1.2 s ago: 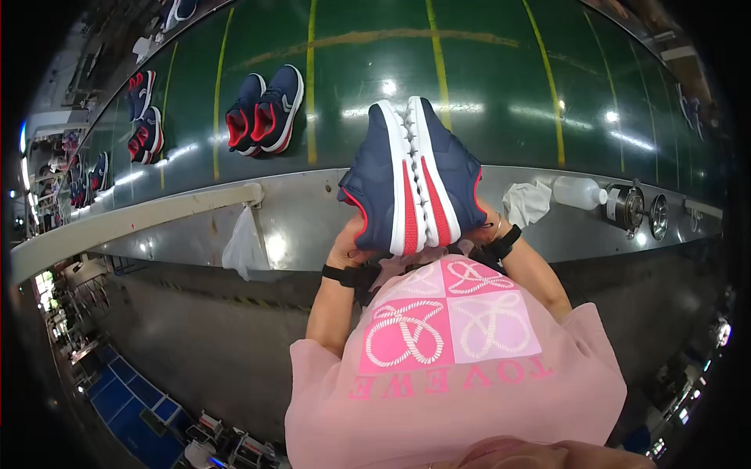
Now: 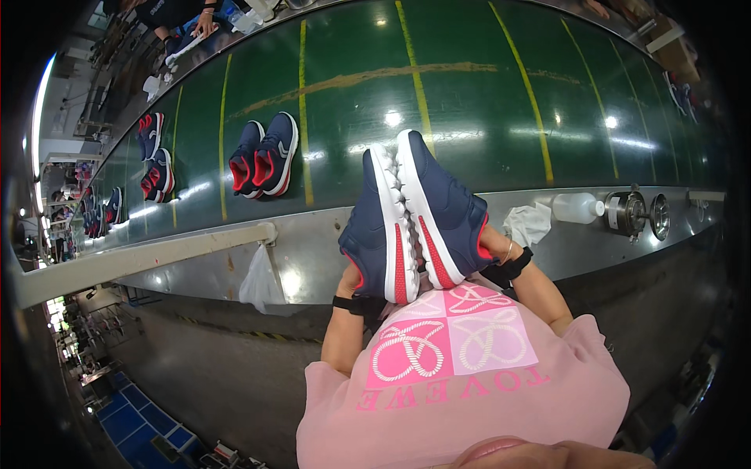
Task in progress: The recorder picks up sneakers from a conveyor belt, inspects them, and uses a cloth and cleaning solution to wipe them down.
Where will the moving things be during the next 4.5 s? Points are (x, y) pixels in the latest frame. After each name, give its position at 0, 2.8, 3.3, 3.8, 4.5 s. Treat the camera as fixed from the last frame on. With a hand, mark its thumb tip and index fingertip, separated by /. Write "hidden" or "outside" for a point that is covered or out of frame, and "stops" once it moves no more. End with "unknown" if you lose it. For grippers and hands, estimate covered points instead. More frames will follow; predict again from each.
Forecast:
navy sneaker with red lining: (375, 229) hidden (415, 227) stops
navy sneaker with red lining: (444, 211) (491, 217) stops
white cloth: (527, 223) (487, 196) (489, 192) (475, 183) (505, 197)
right hand: (455, 230)/(442, 218) (448, 204)/(450, 197) (449, 186)/(451, 179) (453, 196)/(454, 190) (510, 198)/(512, 193)

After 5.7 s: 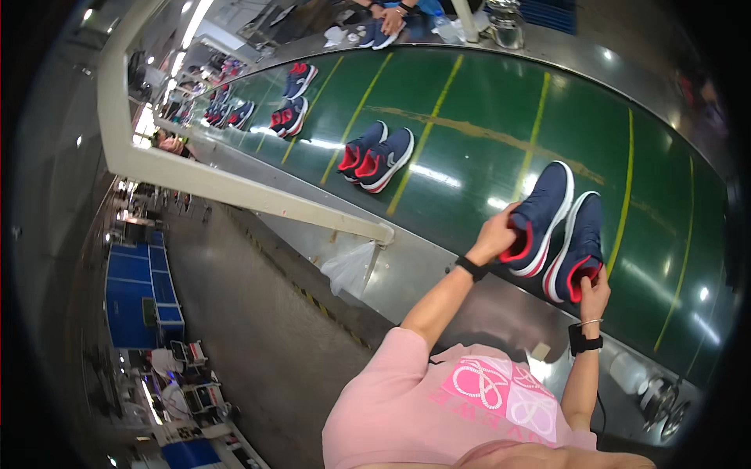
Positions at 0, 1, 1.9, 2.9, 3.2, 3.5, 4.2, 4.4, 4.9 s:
navy sneaker with red lining: (539, 218) (524, 185) stops
navy sneaker with red lining: (576, 249) (534, 210) stops
left hand: (512, 233)/(518, 208) (496, 314)/(499, 282) (497, 312)/(500, 279) unknown
right hand: (583, 279)/(593, 259) (506, 322)/(508, 337) (513, 315)/(508, 332) (541, 307)/(532, 327) (544, 304)/(533, 325) (543, 304)/(532, 325) (550, 303)/(531, 326) (549, 305)/(531, 326) (540, 305)/(522, 326)

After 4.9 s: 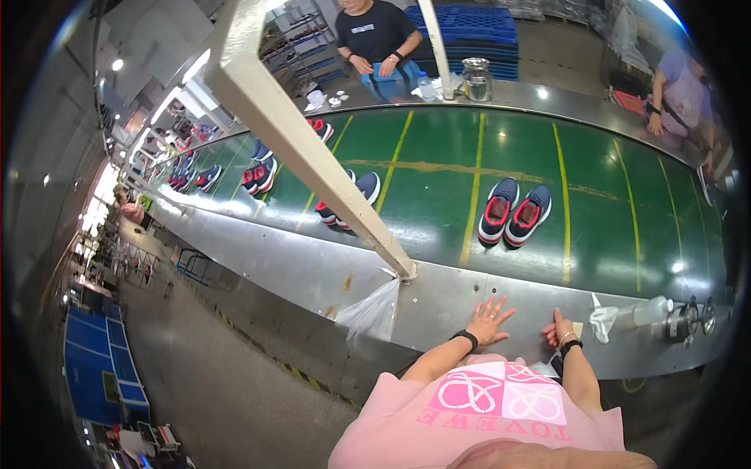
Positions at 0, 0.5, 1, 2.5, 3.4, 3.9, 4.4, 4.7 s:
white cloth: (602, 319) (602, 319) (602, 319) (577, 349) (714, 315) (714, 324) stops
left hand: (505, 337)/(512, 309) (510, 341)/(519, 312) (496, 337)/(505, 310) (493, 335)/(503, 307) (484, 341)/(489, 313) (493, 340)/(499, 311) (499, 335)/(507, 306) (497, 332)/(507, 304)
right hand: (560, 310)/(549, 334) (565, 314)/(552, 337) (551, 312)/(534, 333) (562, 361)/(568, 357) (707, 333)/(709, 329) (557, 339)/(570, 325) (572, 332)/(578, 324) (576, 331)/(577, 330)

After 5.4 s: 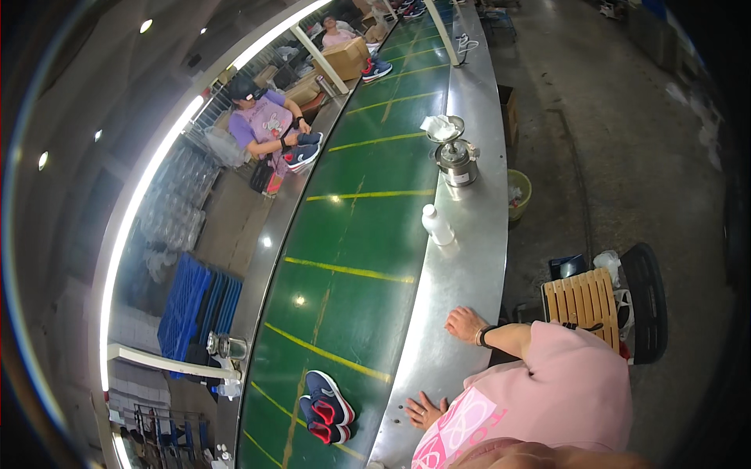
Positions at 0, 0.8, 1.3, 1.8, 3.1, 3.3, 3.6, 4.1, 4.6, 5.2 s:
right hand: (448, 327)/(451, 324) (450, 327)/(455, 321) (451, 325)/(450, 317) (452, 325)/(449, 319) (451, 321)/(451, 318) (452, 318)/(451, 316) (452, 320)/(450, 317) (449, 298)/(447, 295) (435, 277)/(432, 276) (349, 311)/(339, 309)

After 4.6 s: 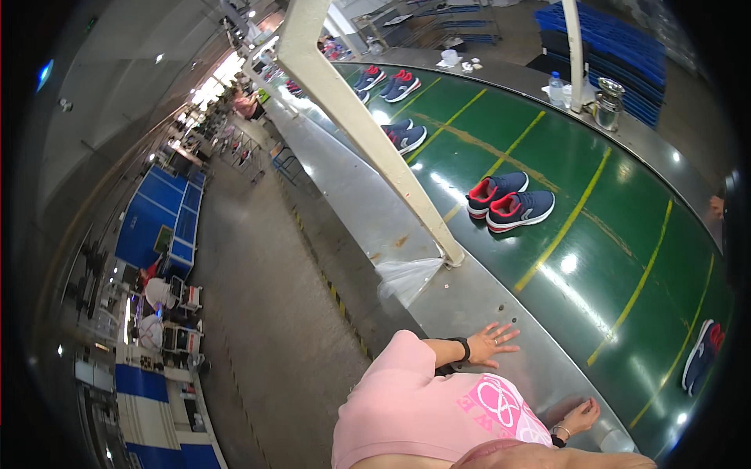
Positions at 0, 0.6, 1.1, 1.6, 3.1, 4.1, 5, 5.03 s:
navy sneaker with red lining: hidden hidden (700, 351) (697, 355) (509, 332) (510, 327) (507, 318) (508, 319)
navy sneaker with red lining: (697, 358) (697, 358) (692, 332) (686, 342) (529, 350) (527, 349) (526, 341) (528, 342)
left hand: (494, 367)/(517, 347) (478, 365)/(498, 346) (463, 367)/(477, 350) (458, 369)/(477, 362) (495, 337)/(502, 308) (491, 330)/(504, 301) (537, 330)/(555, 304) (536, 331)/(554, 305)
right hand: (590, 403)/(593, 400) (620, 298)/(627, 287) (687, 325)/(705, 320) (686, 330)/(697, 334) (517, 365)/(540, 357) (520, 363)/(539, 356) (510, 358)/(534, 352) (510, 359)/(534, 352)

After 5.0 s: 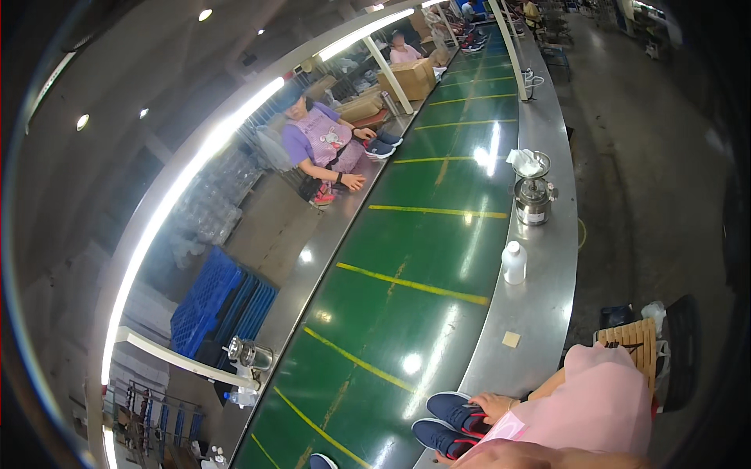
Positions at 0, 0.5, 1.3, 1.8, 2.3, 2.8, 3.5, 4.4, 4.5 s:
left hand: (455, 404)/(428, 396) (456, 416)/(428, 409) (466, 451)/(434, 447) (462, 448)/(432, 444) unknown

